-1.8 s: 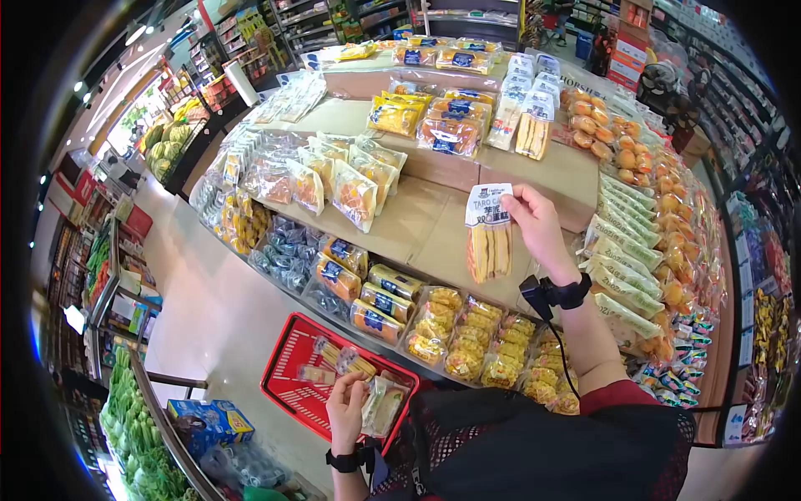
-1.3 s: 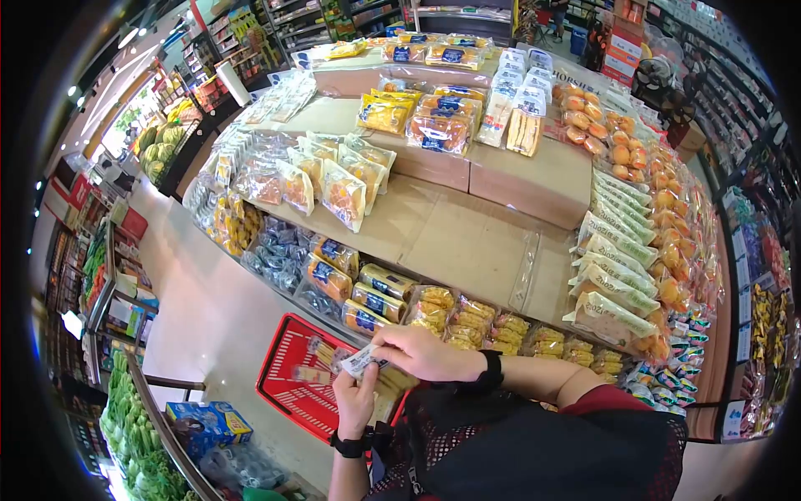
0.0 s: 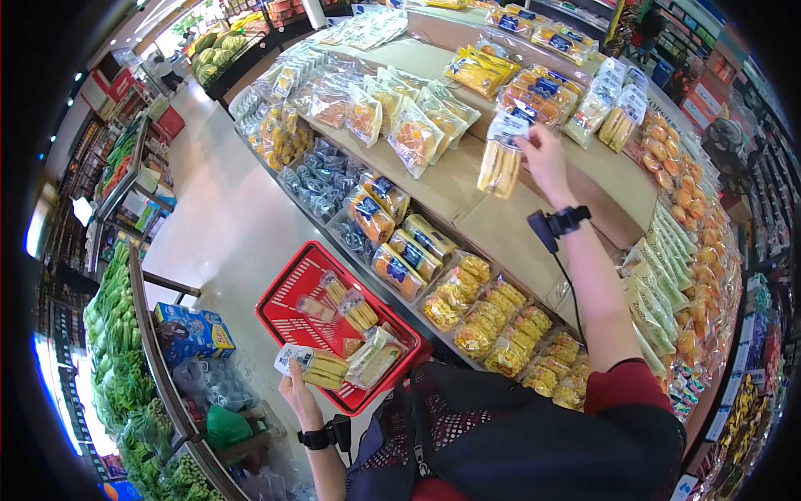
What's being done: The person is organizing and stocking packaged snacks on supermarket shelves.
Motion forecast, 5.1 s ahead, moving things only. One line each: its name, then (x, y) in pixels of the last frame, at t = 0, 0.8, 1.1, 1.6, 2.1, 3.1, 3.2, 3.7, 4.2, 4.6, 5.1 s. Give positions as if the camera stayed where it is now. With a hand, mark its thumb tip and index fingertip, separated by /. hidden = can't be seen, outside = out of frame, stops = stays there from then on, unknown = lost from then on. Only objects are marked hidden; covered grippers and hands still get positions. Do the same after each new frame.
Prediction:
taro sandwich pack with white and blue label: (314, 366) (319, 377) (346, 347) (421, 319) (514, 148) stops
sandwich pack with white and blue label: (502, 157) (476, 133) stops
white sandwich pack with red print: (315, 308) (315, 308) (315, 308) (315, 308) (315, 308) (315, 308) (315, 308) (315, 308) (314, 307) (291, 303) (349, 350)
left hand: (290, 361)/(304, 358) (298, 373)/(310, 369) (321, 338)/(335, 334) (382, 312)/(390, 291) (302, 383)/(315, 374) (320, 360)/(320, 358) (318, 349)/(317, 350) (302, 306)/(289, 303) (297, 307)/(297, 306) (277, 303)/(279, 305) (307, 321)/(317, 322)
right hand: (515, 140)/(522, 142) (481, 129)/(492, 113) (425, 260)/(422, 253) (428, 300)/(426, 294) (531, 132)/(532, 135) (506, 170)/(524, 152) (500, 196)/(512, 175) (517, 309)/(518, 302) (513, 314)/(513, 309) (459, 305)/(459, 299) (334, 333)/(332, 313)

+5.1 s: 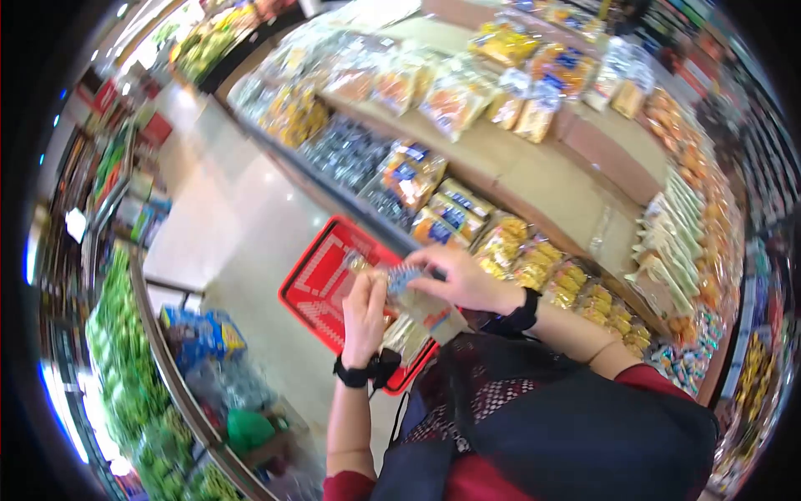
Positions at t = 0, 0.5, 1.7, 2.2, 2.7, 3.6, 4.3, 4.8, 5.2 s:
white sandwich pack with red print: (427, 304) (628, 133) (627, 102) stops
sandwich pack with white and blue label: (386, 288) (386, 288) (386, 288) (386, 288) (386, 288) (393, 287) (386, 299) (509, 247) (576, 133)
left hand: (379, 277)/(387, 279) (364, 314)/(365, 306) (381, 332)/(382, 328) (384, 347)/(385, 343) (360, 331)/(360, 329) (378, 290)/(372, 291) (355, 292)/(359, 293) (463, 257)/(458, 235) (391, 312)/(384, 300)
right hand: (413, 285)/(408, 265) (658, 113)/(649, 113) (614, 119)/(636, 110) (562, 227)/(569, 208) (534, 269)/(531, 263) (554, 306)/(552, 301) (447, 279)/(443, 263) (515, 225)/(514, 222) (589, 119)/(589, 121)

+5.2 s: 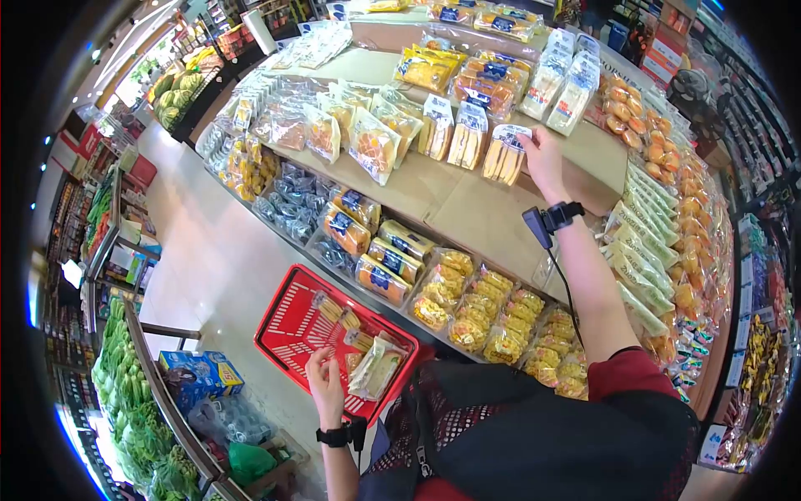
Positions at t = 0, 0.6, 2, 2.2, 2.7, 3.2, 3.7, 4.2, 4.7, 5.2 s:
sandwich pack with white and blue label: (358, 339) (358, 339) (359, 341) (361, 340) (321, 339) (393, 364) (509, 214) (442, 146) (425, 147) (426, 143)
left hand: (332, 362)/(325, 351) (340, 373)/(334, 366) (350, 339)/(341, 334) (350, 337)/(347, 337) (309, 349)/(311, 344) (364, 357)/(369, 352) (331, 366)/(337, 360) (333, 383)/(336, 378) (337, 393)/(339, 388) (339, 373)/(341, 370)
right hand: (517, 135)/(519, 137) (493, 176)/(514, 158) (462, 360)/(460, 352) (468, 366)/(467, 359) (410, 353)/(407, 341) (393, 353)/(391, 346) (534, 205)/(530, 203) (458, 131)/(456, 136) (427, 150)/(447, 132) (436, 237)/(437, 221)

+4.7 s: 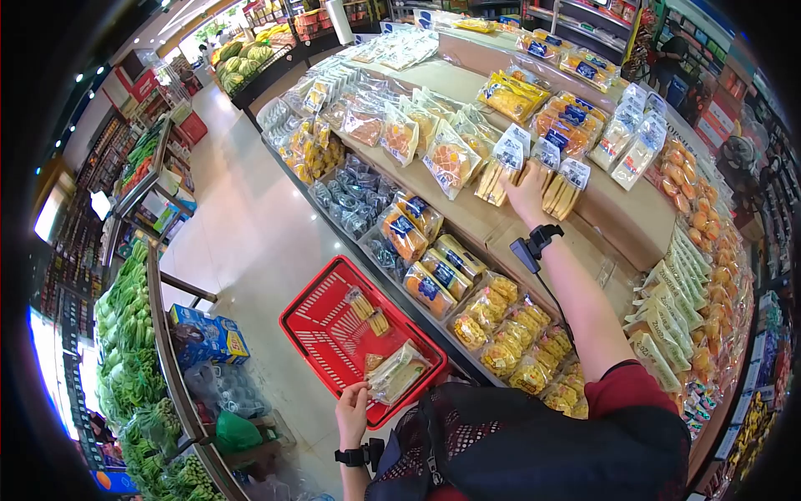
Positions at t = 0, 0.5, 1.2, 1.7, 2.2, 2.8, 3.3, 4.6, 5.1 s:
sandwich pack with white and blue label: (378, 323) (378, 323) (378, 323) (384, 323) (398, 332) (367, 322) (417, 351) (528, 185) (529, 185)
left hand: (363, 390)/(366, 385) (366, 370)/(367, 368) (385, 333)/(376, 326) (378, 318)/(369, 319) (396, 335)/(384, 331) (361, 319)/(360, 319) (411, 341)/(412, 338) (350, 386)/(353, 383) (348, 365)/(345, 363)
right hand: (502, 177)/(522, 164) (501, 261)/(502, 246) (507, 375)/(505, 372) (502, 377)/(502, 376) (495, 371)/(495, 370) (473, 361)/(472, 356) (428, 349)/(427, 335) (537, 191)/(555, 173) (506, 309)/(510, 292)

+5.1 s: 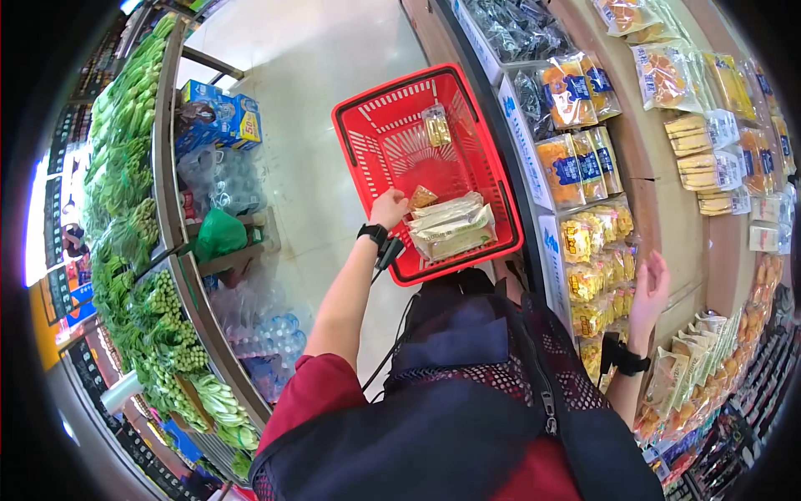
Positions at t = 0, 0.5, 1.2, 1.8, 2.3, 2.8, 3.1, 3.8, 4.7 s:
triangular sandwich pack with brown crust: (423, 197) (423, 197) (406, 192) (530, 261) (609, 260) (617, 299) (622, 265) (717, 211) (717, 208)
left hand: (404, 200)/(399, 194) (411, 215)/(406, 215) (400, 191)/(394, 191) (496, 245)/(497, 251) (576, 250)/(575, 231) (593, 304)/(604, 293) (598, 286)/(598, 252) (467, 245)/(469, 230) (423, 189)/(421, 185)
right hand: (644, 266)/(653, 252) (623, 320)/(628, 310) (614, 288)/(613, 280) (528, 303)/(542, 262) (646, 253)/(631, 239) (660, 268)/(645, 244) (658, 273)/(641, 252) (737, 215)/(732, 205) (681, 261)/(701, 251)

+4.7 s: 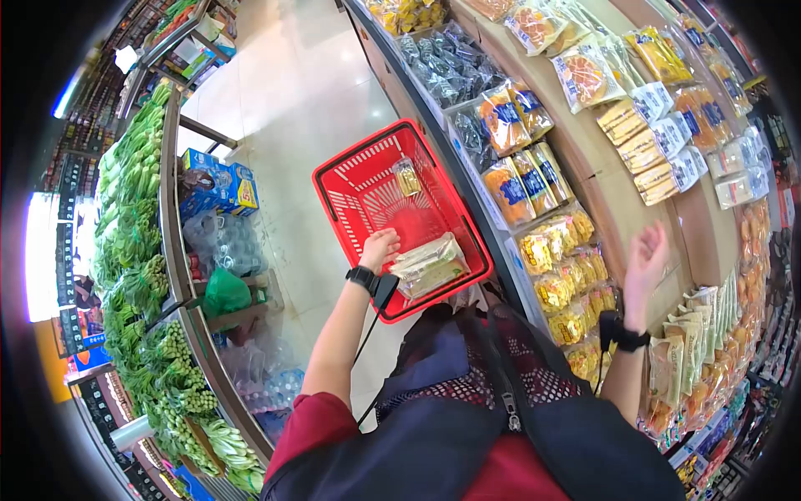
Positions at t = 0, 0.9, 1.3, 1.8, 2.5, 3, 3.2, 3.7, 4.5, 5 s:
sandwich pack with white and blue label: (407, 178) (414, 185) (399, 191) (541, 263) (624, 126) (615, 128) stops
flat pale-green toast pack: hidden hidden hidden hidden hidden (428, 258) (428, 258) (430, 259) (517, 286) (691, 231)
left hand: (391, 232)/(392, 229) (403, 170)/(404, 174) (386, 177)/(389, 185) (532, 245)/(542, 237) (360, 275)/(367, 270) (410, 280)/(397, 260) (419, 285)/(414, 262) (421, 288)/(415, 274) (510, 305)/(538, 282) (444, 293)/(447, 261)
right hand: (634, 238)/(654, 222) (592, 276)/(596, 265) (544, 243)/(547, 231) (552, 267)/(560, 257) (637, 119)/(641, 131) (613, 225)/(637, 207) (603, 285)/(621, 270) (580, 297)/(586, 287) (541, 318)/(546, 285) (694, 249)/(705, 251)

